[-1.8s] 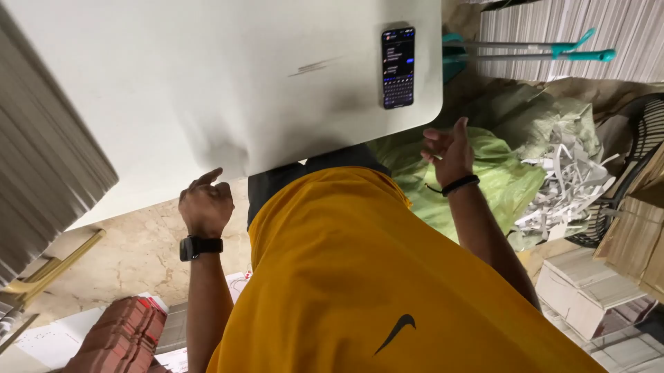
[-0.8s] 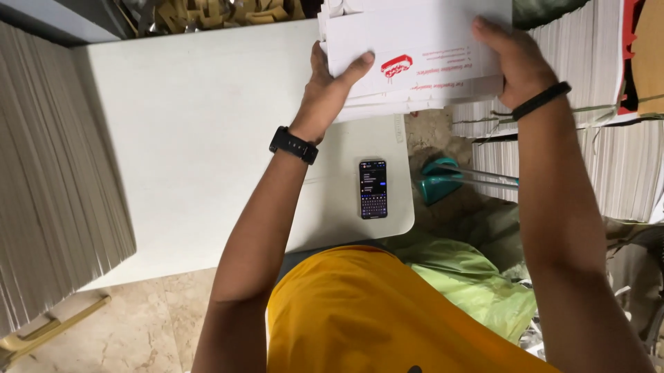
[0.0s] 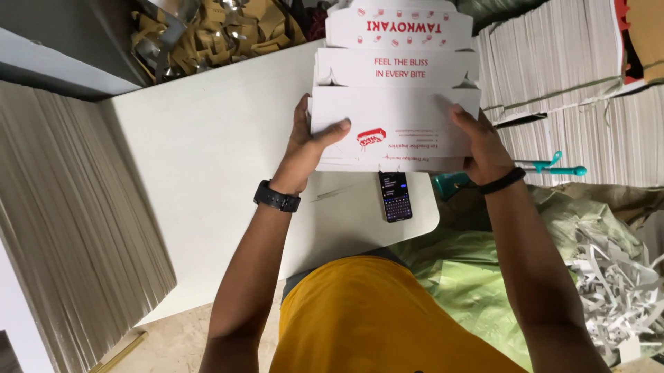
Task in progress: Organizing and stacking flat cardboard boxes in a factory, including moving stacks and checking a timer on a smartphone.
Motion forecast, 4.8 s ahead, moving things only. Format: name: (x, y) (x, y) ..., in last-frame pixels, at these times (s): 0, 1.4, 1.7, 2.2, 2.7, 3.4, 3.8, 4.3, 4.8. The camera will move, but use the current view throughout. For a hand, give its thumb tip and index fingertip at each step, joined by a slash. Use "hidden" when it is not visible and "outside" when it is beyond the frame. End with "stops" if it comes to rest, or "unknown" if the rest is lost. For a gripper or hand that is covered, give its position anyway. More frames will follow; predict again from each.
stack of flat white Tawkoyaki boxes: (396, 88) (295, 218) (300, 243) (302, 239) (302, 228) (308, 234) stops
left hand: (363, 117)/(312, 85) (257, 282)/(228, 219) (259, 277)/(232, 223) (246, 262)/(231, 213) (253, 272)/(229, 210) (257, 273)/(237, 216) (253, 269)/(231, 214) (247, 267)/(230, 212) (249, 264)/(235, 203)
right hand: (436, 104)/(446, 98) (326, 260)/(331, 188) (335, 252)/(331, 201) (347, 264)/(335, 202) (328, 260)/(336, 197) (330, 255)/(330, 202) (333, 256)/(333, 203) (327, 260)/(340, 199) (332, 264)/(343, 193)

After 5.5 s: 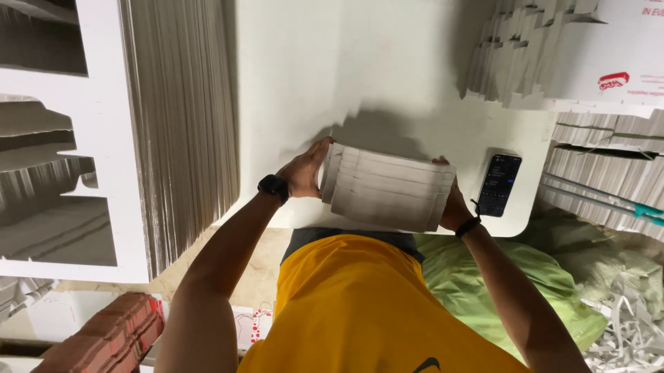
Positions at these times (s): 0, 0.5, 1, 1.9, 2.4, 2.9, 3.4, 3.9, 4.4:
stack of flat white Tawkoyaki boxes: (388, 186) (400, 237) (334, 329) outside outside outside outside stops
left hand: (328, 203)/(331, 138) (340, 290)/(332, 216) outside/(296, 354) outside outside outside outside (220, 344)/(220, 346) (197, 301)/(199, 284)
right hand: (413, 206)/(437, 161) (445, 278)/(457, 226) (401, 288)/(368, 248) outside outside outside outside (116, 356)/(108, 350) outside

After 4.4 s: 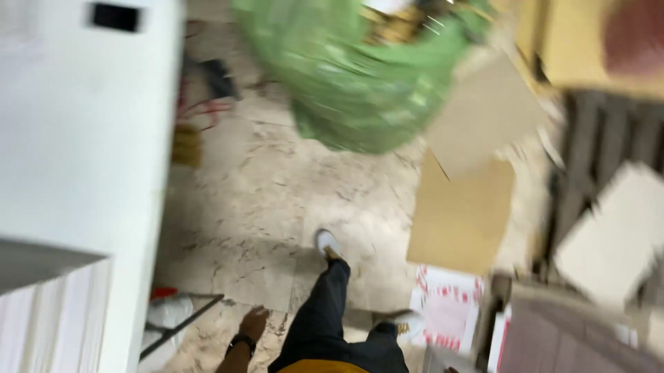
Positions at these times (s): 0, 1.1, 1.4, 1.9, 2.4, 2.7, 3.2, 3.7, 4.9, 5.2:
black smartphone: hidden (97, 6) outside outside outside outside outside outside outside outside
left hand: (271, 307)/(266, 303) (209, 205)/(219, 212) (93, 191)/(103, 194) outside outside outside outside outside outside outside
right hand: (428, 368)/(425, 353) (157, 28)/outside (98, 32)/(89, 31) unknown

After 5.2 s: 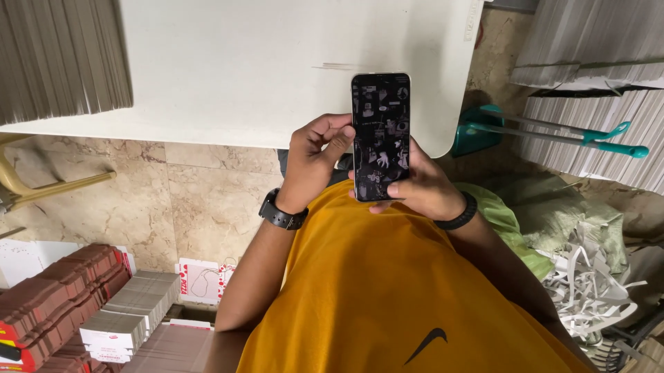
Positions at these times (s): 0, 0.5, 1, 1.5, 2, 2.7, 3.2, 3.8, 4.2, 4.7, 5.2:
black smartphone: (381, 137) (373, 139) (372, 141) (369, 144) (376, 141) (390, 137) (394, 132) (398, 131) (397, 132) (398, 131) (398, 127)
left hand: (349, 130)/(358, 118) (329, 124)/(350, 132) (336, 140)/(349, 124) (344, 124)/(346, 124) (364, 139)/(354, 118) (353, 150)/(360, 113) (361, 174)/(364, 116) (366, 178)/(367, 116) stops
right hand: (386, 190)/(377, 136) (371, 193)/(370, 132) (372, 196)/(369, 138) (375, 196)/(365, 141) (381, 189)/(375, 136) (396, 191)/(387, 130) (395, 192)/(391, 136) (397, 177)/(396, 132) (404, 174)/(396, 131) (406, 189)/(395, 130) (394, 174)/(395, 132)

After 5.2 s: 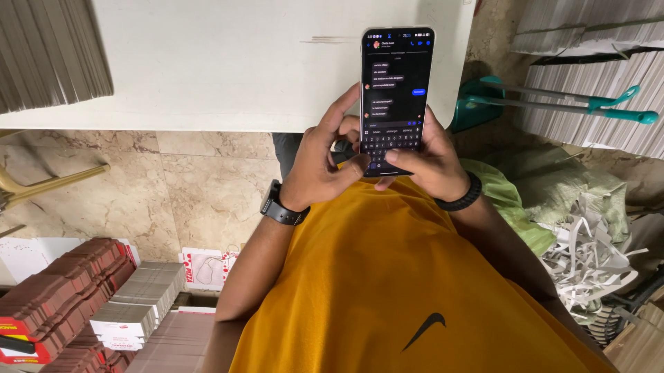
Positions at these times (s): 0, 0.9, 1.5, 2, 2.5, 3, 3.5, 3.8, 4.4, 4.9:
black smartphone: (395, 102) (394, 106) (396, 103) (418, 82) (432, 77) (433, 70) (433, 70) (432, 77) stops
left hand: (362, 161)/(360, 87) (359, 160)/(356, 87) (360, 160)/(359, 88) (353, 138)/(353, 93) (320, 151)/(318, 120) (301, 148)/(298, 121) (226, 147)/(226, 117) (222, 100)/(223, 70) outside outside
right hand: (393, 153)/(392, 107) (392, 168)/(388, 113) (417, 124)/(393, 100) (447, 74)/(416, 85) (451, 74)/(446, 78) (410, 100)/(451, 82) (408, 97)/(451, 82) (465, 85)/(493, 83) outside outside

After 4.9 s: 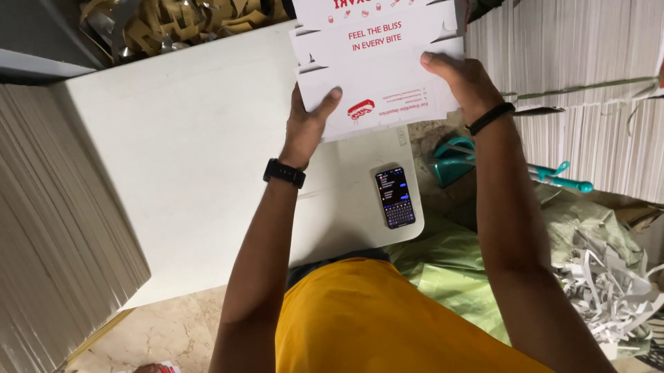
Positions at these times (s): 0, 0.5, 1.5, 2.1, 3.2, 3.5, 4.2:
stack of flat white Tawkoyaki boxes: (380, 57) (358, 84) (334, 200) (269, 244) stops
left hand: (336, 92)/(308, 78) (304, 85)/(287, 70) (282, 247)/(275, 192) (244, 287)/(211, 227) (232, 284)/(204, 229) (232, 274)/(209, 229) (239, 287)/(207, 225)
right hand: (421, 63)/(414, 69) (385, 100)/(403, 95) (382, 228)/(374, 188) (311, 262)/(308, 199) (318, 261)/(321, 202) (308, 266)/(312, 205) (320, 257)/(319, 199)

